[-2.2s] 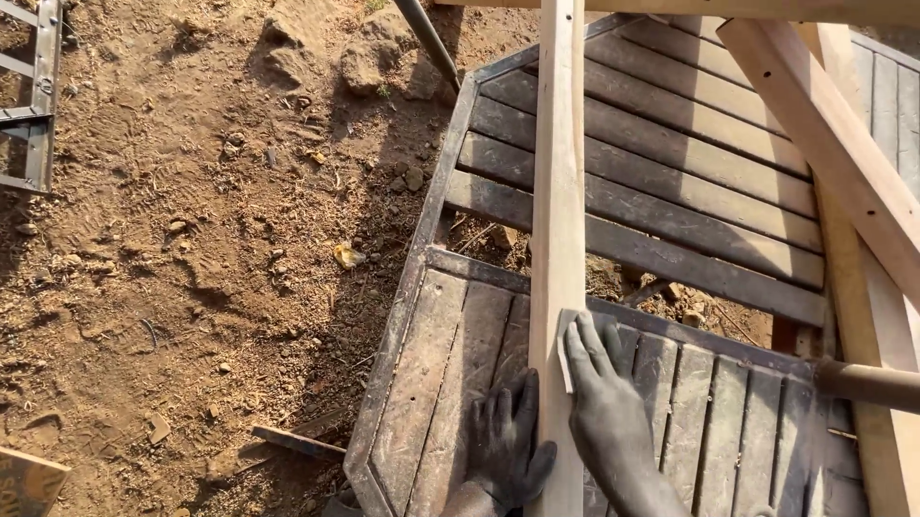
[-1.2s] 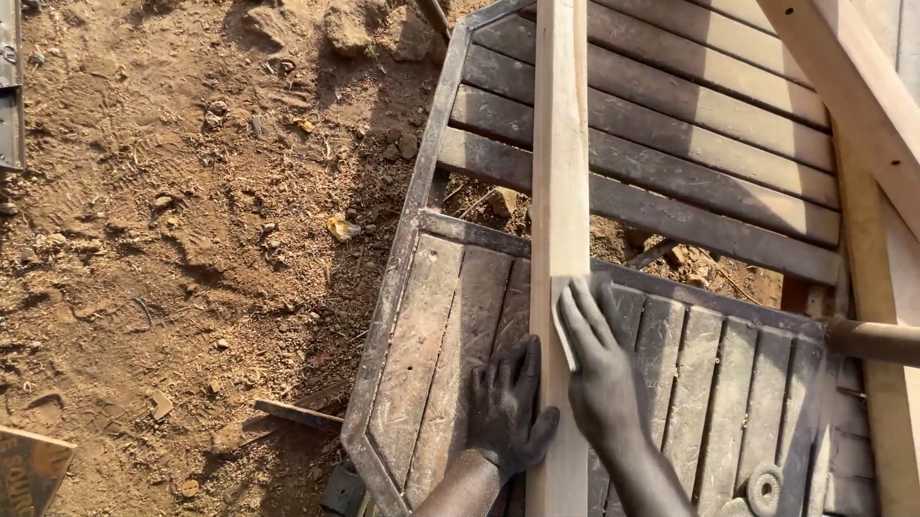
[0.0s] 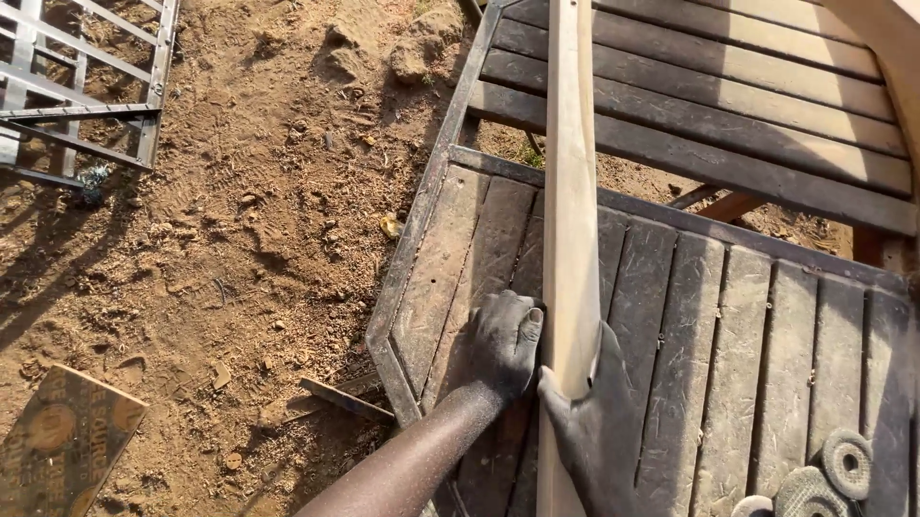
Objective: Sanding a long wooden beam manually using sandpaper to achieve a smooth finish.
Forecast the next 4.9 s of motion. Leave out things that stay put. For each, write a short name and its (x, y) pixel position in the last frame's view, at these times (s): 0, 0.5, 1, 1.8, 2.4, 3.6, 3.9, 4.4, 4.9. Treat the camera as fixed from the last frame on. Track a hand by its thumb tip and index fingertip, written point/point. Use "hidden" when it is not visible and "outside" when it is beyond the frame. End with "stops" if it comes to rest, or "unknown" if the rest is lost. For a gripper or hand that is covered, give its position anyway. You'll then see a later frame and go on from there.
long pale wooden beam: (571, 230) (571, 195) (580, 173) (569, 148) (562, 145) (574, 172) (572, 166) stops
gray piece of sandpaper: (598, 359) (566, 240) (591, 254) (585, 117) (566, 119) (574, 209) (583, 106) (571, 112) (570, 86)
left hand: (536, 309)/(539, 304) (541, 251)/(540, 220) (498, 199)/(515, 170) (555, 211)/(549, 170) (549, 210)/(543, 172) (536, 225)/(549, 177) (552, 207)/(547, 165) (551, 224)/(550, 175) (550, 225)/(553, 179)
right hand: (536, 375)/(600, 324) (541, 278)/(559, 229) (571, 281)/(565, 251) (550, 166)/(567, 125) (544, 165)/(545, 131) (583, 255)/(547, 197) (566, 149)/(554, 116) (559, 167)/(549, 127) (556, 139)/(544, 98)

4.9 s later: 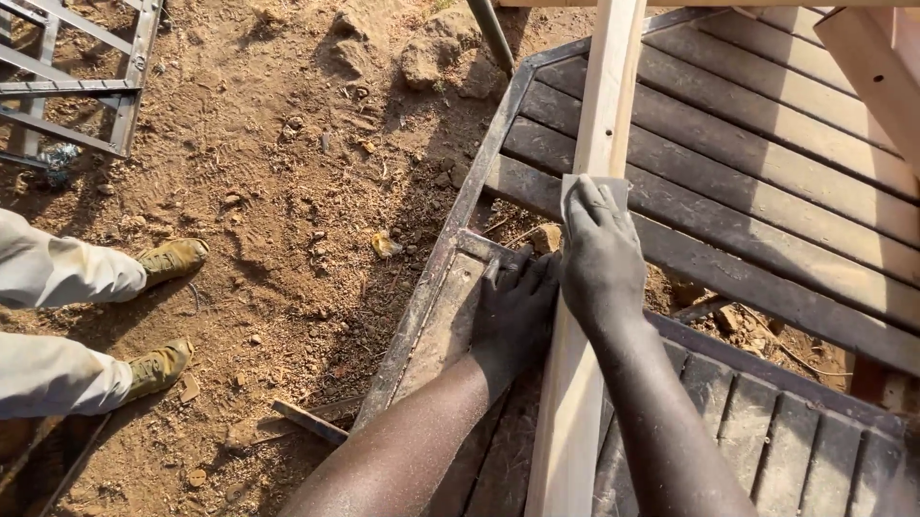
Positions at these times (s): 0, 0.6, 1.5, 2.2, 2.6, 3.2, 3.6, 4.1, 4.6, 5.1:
long pale wooden beam: (584, 256) (574, 255) (579, 249) (571, 270) (574, 244) (586, 249) (577, 219) (593, 187) (583, 220) (575, 248)
gray piece of sandpaper: (595, 197) (600, 179) (599, 375) (600, 409) (587, 309) (589, 250) (604, 76) (617, 32) (616, 115) (607, 203)
left hand: (551, 317)/(560, 272) (544, 308)/(548, 264) (554, 315)/(555, 263) (545, 310)/(550, 262) (546, 312)/(549, 262) (519, 323)/(510, 325) (550, 260)/(550, 248) (557, 241)/(552, 239) (596, 244)/(552, 247) (594, 321)/(552, 304)
right hand: (572, 250)/(565, 203) (573, 206)/(575, 169) (582, 328)/(594, 284) (563, 450)/(594, 399) (560, 345)/(580, 294) (579, 293)/(575, 233) (604, 121)/(596, 67) (608, 60)/(611, 22) (606, 137)/(616, 100) (597, 220)/(608, 180)

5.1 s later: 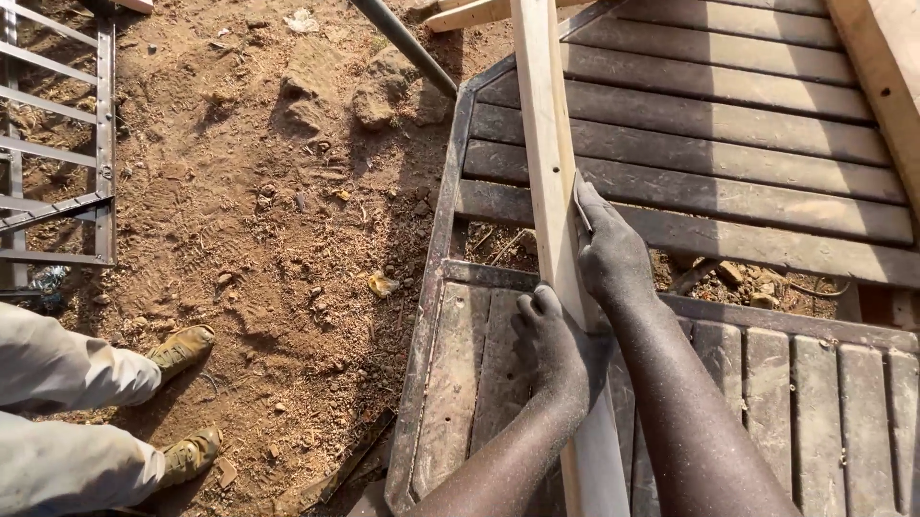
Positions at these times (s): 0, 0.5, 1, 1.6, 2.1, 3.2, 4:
long pale wooden beam: (563, 251) (553, 250) (558, 255) (558, 257) (559, 245) (550, 157) (556, 147)
gray piece of sandpaper: (582, 203) (559, 293) (557, 217) (564, 227) (554, 102) (551, 23) (555, 38)
left hand: (600, 317)/(555, 309) (564, 360)/(541, 331) (579, 358)/(547, 331) (562, 363)/(542, 327) (604, 392)/(544, 334) (580, 196)/(533, 159) (582, 194)/(536, 155)
right hand: (577, 221)/(578, 180) (546, 335)/(546, 283) (568, 266)/(538, 213) (563, 267)/(541, 216) (569, 155)/(537, 111) (567, 54)/(543, 23) (557, 69)/(532, 32)

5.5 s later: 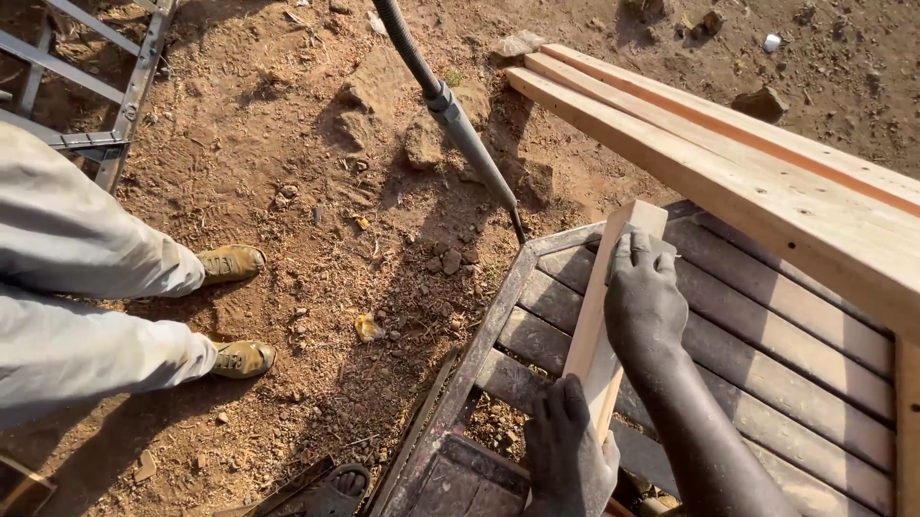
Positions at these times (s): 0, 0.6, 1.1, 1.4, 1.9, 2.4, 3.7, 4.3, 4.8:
long pale wooden beam: (592, 359) (588, 358) (595, 361) (596, 361) (590, 366) (586, 356) (580, 397) (576, 380) (578, 386)
gray piece of sandpaper: (641, 254) (641, 232) (651, 256) (652, 268) (648, 263) (614, 368) (613, 358) (621, 291) (621, 293)
left hand: (607, 437)/(568, 378) (609, 434)/(572, 377) (607, 433)/(571, 375) (602, 436)/(566, 375) (603, 434)/(568, 378) (603, 431)/(565, 383) (592, 448)/(559, 389) stops
right hand: (631, 282)/(623, 232) (647, 266)/(636, 212) (657, 279)/(642, 231) (652, 292)/(639, 242) (651, 281)/(642, 240) (617, 417)/(592, 345) (607, 401)/(595, 338) (621, 330)/(608, 276) (610, 315)/(606, 265)

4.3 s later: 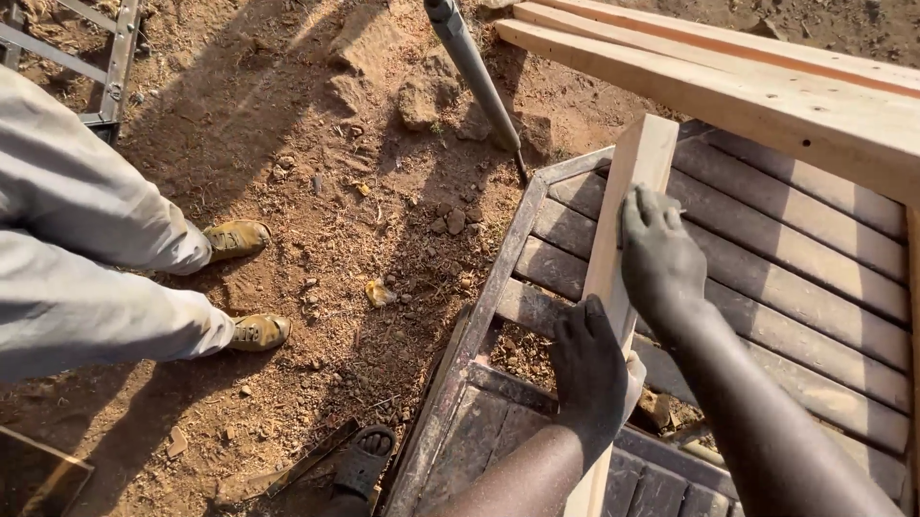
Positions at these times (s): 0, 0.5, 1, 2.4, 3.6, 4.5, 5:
long pale wooden beam: (609, 302) (611, 310) (623, 307) (602, 390) (599, 397) (562, 512) outside
gray piece of sandpaper: (648, 213) (648, 214) (652, 230) (653, 297) outside hidden hidden
left hand: (633, 359)/(596, 302) (626, 366)/(596, 307) (637, 363)/(603, 305) (590, 355)/(593, 323) (583, 353)/(591, 331) (639, 423)/(582, 366) (609, 434)/(577, 388)
right hand: (651, 251)/(634, 199) (638, 238)/(631, 189) (657, 258)/(634, 204) (645, 342)/(643, 290) outside outside unknown

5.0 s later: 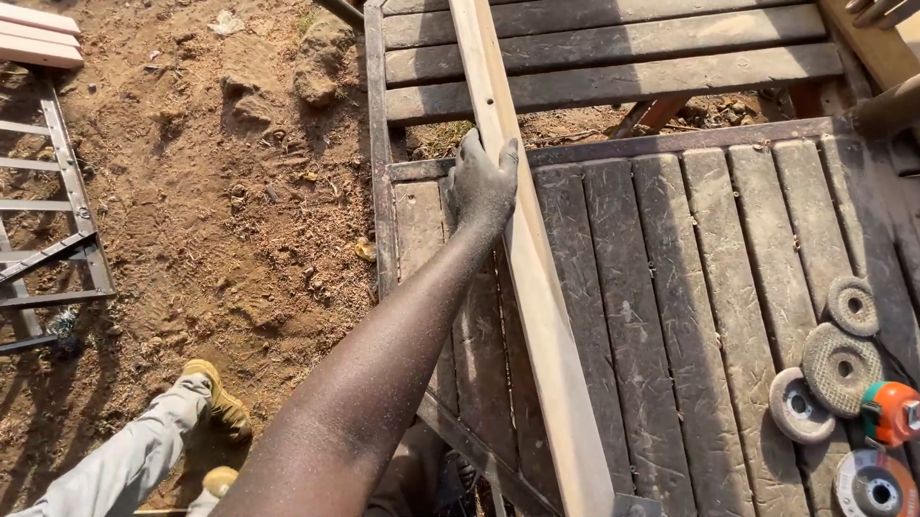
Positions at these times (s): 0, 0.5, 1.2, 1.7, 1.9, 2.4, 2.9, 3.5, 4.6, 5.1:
long pale wooden beam: (532, 258) (533, 261) (519, 238) (513, 221) (514, 197) (513, 208) (495, 144) (484, 65) (444, 46) (444, 37)
gray piece of sandpaper: hidden hidden (566, 342) (551, 302) (532, 254) (548, 291) (492, 107) (494, 43) (458, 38) outside
left hand: (510, 143)/(476, 136) (488, 181)/(485, 178) (473, 158)/(472, 162) (465, 162)/(464, 177) (484, 201)/(475, 200) (474, 166)/(466, 150) (481, 172)/(472, 185) outside outside outside

